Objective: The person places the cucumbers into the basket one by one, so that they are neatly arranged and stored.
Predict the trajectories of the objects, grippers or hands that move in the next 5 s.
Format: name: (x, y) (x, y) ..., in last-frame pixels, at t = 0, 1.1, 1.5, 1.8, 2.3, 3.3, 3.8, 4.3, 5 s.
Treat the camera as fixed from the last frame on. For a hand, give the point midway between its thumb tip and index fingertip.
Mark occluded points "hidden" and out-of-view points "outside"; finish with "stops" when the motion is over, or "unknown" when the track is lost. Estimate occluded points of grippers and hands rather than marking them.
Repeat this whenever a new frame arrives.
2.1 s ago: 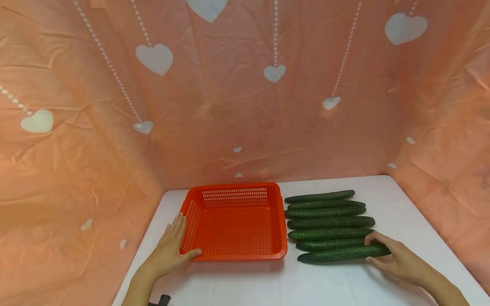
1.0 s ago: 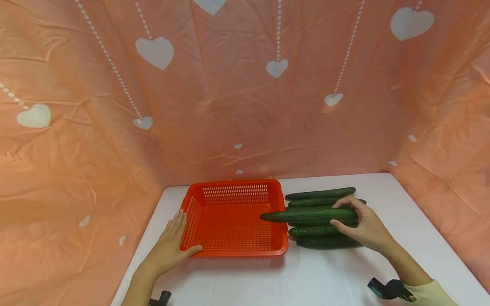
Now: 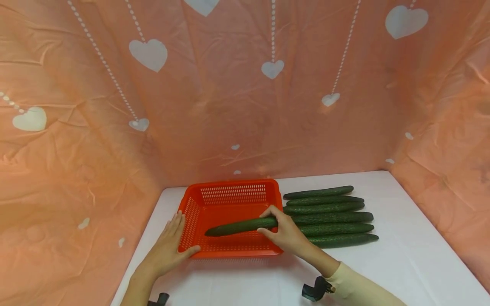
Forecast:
green cucumber: (243, 226) (229, 239) (236, 248) stops
right hand: (256, 225) (238, 233) (250, 223) (272, 220) (307, 224) (349, 237) (355, 246) (353, 247) (353, 236)

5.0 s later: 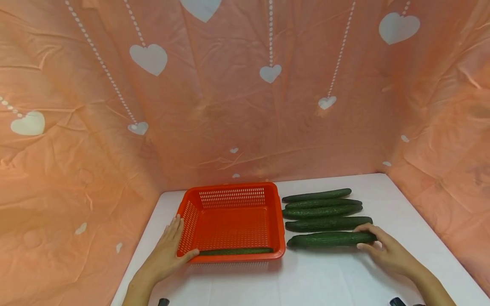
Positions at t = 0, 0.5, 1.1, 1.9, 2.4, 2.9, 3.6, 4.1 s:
green cucumber: (334, 238) (329, 223) (295, 218) (253, 220) (236, 229) (229, 235) (242, 228) (242, 228)
right hand: (352, 239) (347, 225) (312, 217) (266, 220) (247, 228) (238, 233) (242, 224) (274, 216)

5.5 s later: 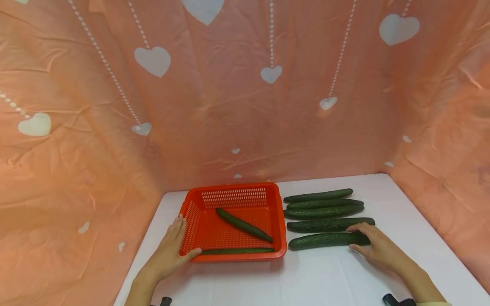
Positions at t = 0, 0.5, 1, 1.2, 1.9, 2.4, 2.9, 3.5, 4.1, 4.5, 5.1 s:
green cucumber: (333, 240) (333, 242) (336, 234) (337, 226) (327, 211) (294, 213) (267, 217) (242, 223) (227, 231) (227, 235) (234, 241)
right hand: (345, 241) (348, 245) (352, 235) (355, 231) (342, 215) (311, 216) (281, 219) (255, 224) (239, 230) (238, 234) (241, 228)

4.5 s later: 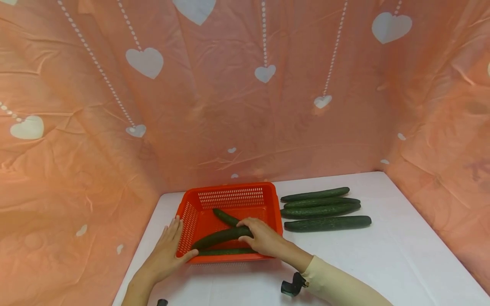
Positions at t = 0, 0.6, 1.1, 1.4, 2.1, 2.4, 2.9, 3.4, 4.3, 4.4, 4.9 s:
green cucumber: (328, 224) (328, 224) (328, 224) (328, 224) (328, 224) (328, 224) (326, 222) (323, 228) (326, 205) (325, 202) (300, 201)
right hand: (234, 234) (237, 228) (266, 219) (286, 220) (323, 222) (335, 221) (342, 224) (342, 231) (346, 210) (344, 207) (320, 203)

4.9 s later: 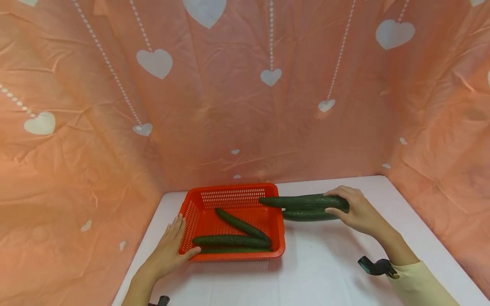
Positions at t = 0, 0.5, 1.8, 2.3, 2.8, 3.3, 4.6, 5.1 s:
green cucumber: (304, 202) (275, 206) (231, 223) (228, 225) (234, 228) stops
right hand: (322, 205) (292, 208) (243, 220) (238, 223) (239, 221) (266, 204) (330, 210) (330, 211)

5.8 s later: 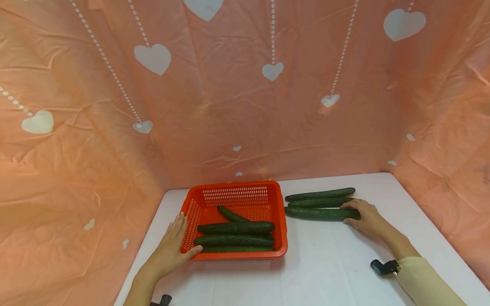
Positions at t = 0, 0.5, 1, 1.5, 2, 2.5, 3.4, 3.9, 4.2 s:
green cucumber: (325, 214) (327, 216) (329, 209) (329, 199) (315, 196) (288, 196) (244, 203) (234, 209) (233, 210)
right hand: (340, 216) (343, 217) (346, 213) (347, 203) (332, 198) (305, 196) (260, 201) (249, 206) (247, 207)

